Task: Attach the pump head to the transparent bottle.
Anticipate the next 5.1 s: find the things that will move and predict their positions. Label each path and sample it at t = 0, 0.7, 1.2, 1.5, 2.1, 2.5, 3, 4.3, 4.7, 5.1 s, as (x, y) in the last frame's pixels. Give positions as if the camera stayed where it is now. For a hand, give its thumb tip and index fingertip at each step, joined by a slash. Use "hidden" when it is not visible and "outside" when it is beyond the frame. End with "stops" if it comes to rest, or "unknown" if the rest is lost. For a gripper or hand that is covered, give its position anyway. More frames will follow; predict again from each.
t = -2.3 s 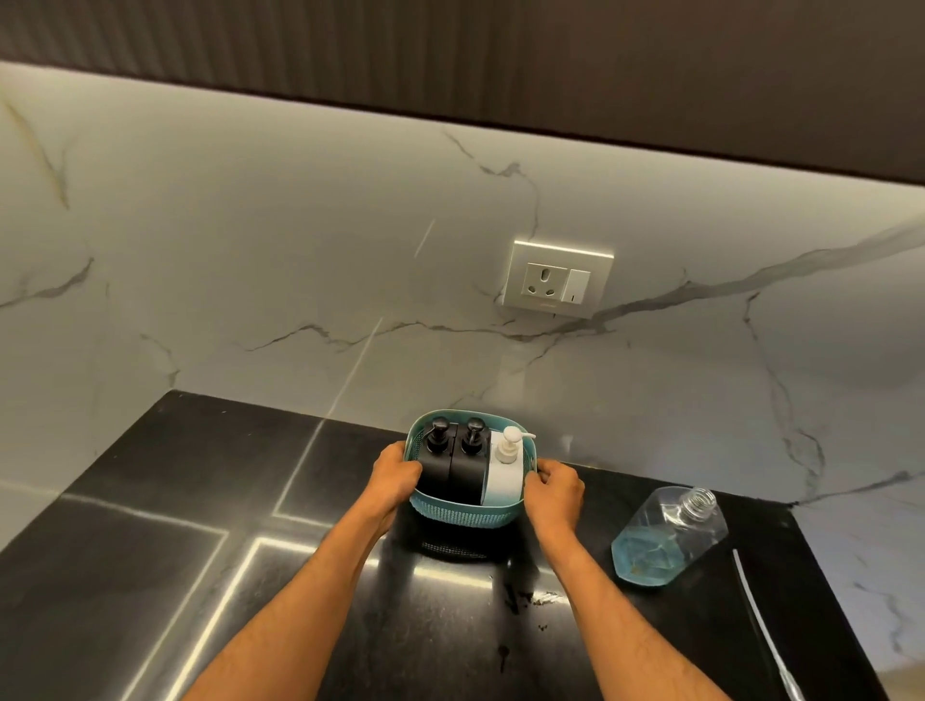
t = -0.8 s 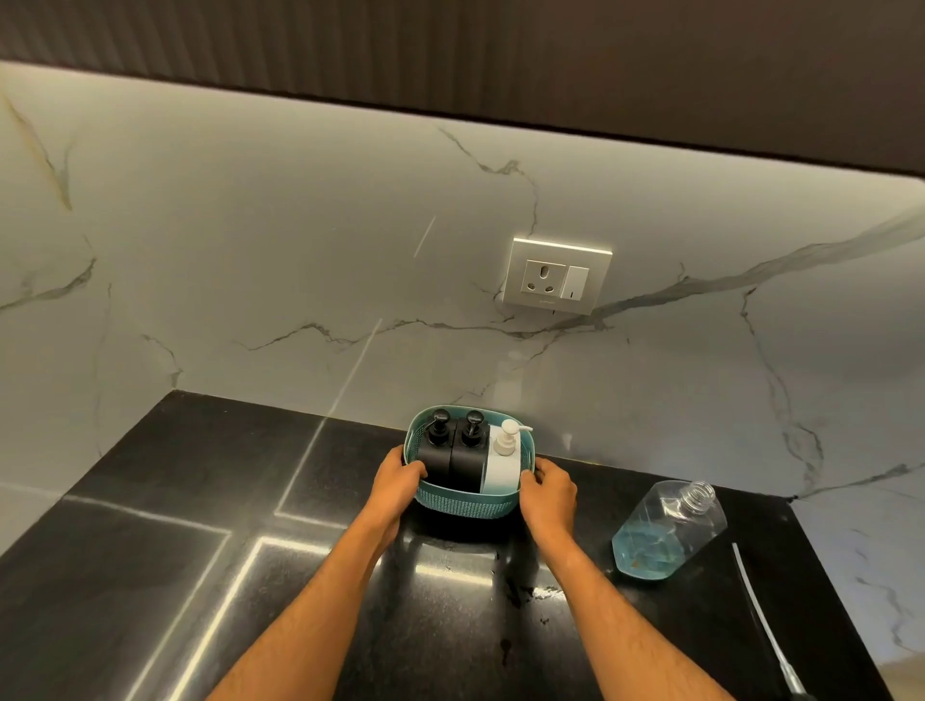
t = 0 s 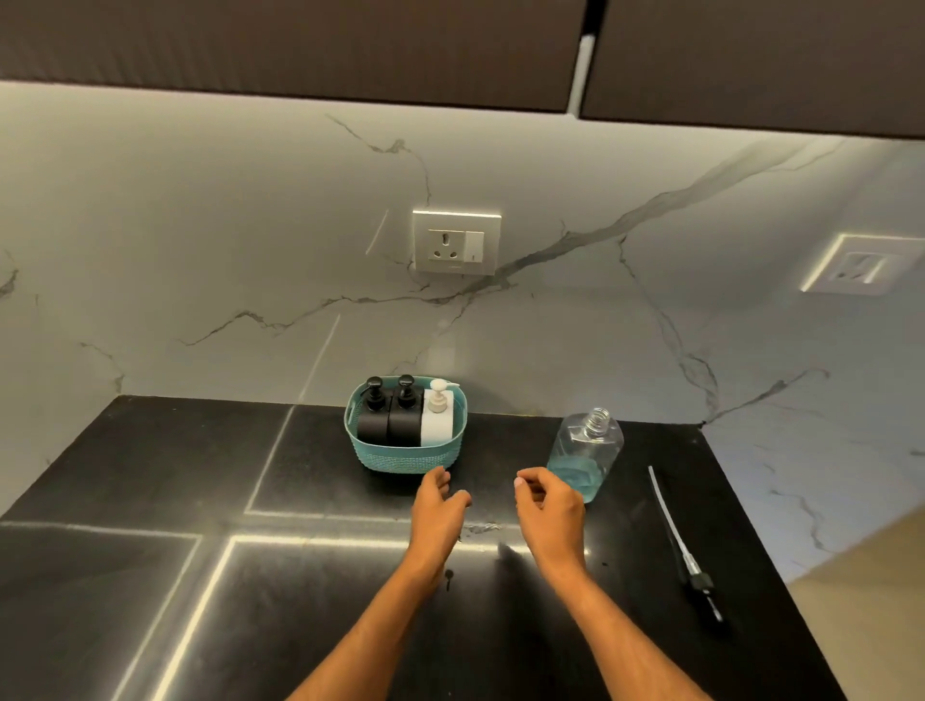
transparent bottle of blue liquid: (584, 455) (584, 455) (582, 457) (582, 458) (558, 476) (523, 481) (518, 489) (523, 511) stops
black pump head with tube: (694, 568) (694, 568) (690, 561) (689, 550) (702, 433) (679, 398) (609, 412) (544, 469) stops
left hand: (465, 499)/(444, 466) (593, 476)/(542, 431) (602, 469)/(569, 425) (601, 468)/(570, 429) (579, 490)/(548, 447) (546, 497)/(512, 452) (538, 506)/(507, 457) (551, 524)/(524, 475) stops
right hand: (521, 481)/(516, 479) (677, 569)/(693, 552) (685, 582)/(694, 560) (684, 568)/(694, 547) (704, 448)/(729, 439) (682, 384)/(703, 385) (598, 398)/(623, 399) (515, 476)/(546, 452) (514, 484)/(541, 450) (519, 490)/(546, 453)

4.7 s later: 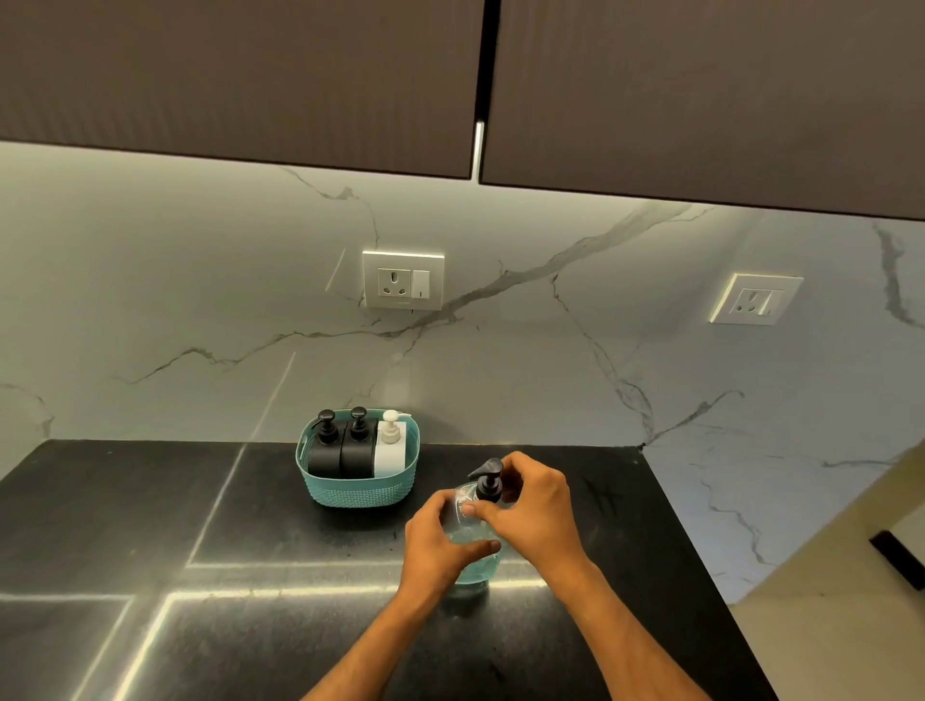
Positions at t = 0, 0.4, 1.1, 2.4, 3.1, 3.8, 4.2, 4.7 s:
transparent bottle of blue liquid: (473, 536) (475, 539) (481, 543) (496, 548) (527, 532) (555, 523) (575, 503) (591, 459)
black pump head with tube: (488, 491) (489, 494) (498, 501) (513, 503) (546, 489) (575, 480) (588, 463) (605, 424)
left hand: (498, 546)/(470, 500) (499, 548)/(470, 500) (507, 554)/(476, 506) (523, 557)/(492, 510) (553, 545)/(524, 499) (576, 532)/(547, 488) (586, 516)/(560, 474) (604, 472)/(574, 440)
right hand: (462, 507)/(487, 473) (466, 512)/(492, 475) (471, 515)/(500, 483) (491, 519)/(510, 474) (525, 496)/(544, 477) (574, 461)/(576, 438) (585, 447)/(577, 412) (602, 414)/(598, 385)

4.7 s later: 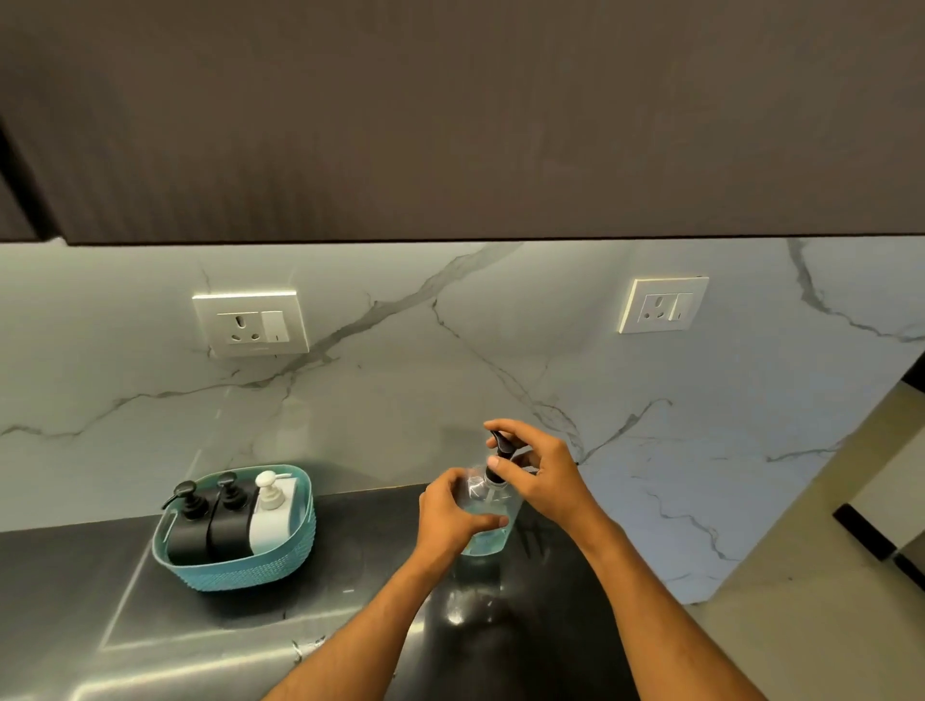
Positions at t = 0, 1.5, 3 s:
transparent bottle of blue liquid: (488, 510) (492, 469) (490, 467)
black pump head with tube: (497, 471) (495, 432) (495, 430)
left hand: (509, 521)/(479, 483) (506, 476)/(481, 442) (502, 466)/(473, 437)
right hand: (493, 459)/(488, 424) (498, 457)/(505, 419) (496, 458)/(510, 420)

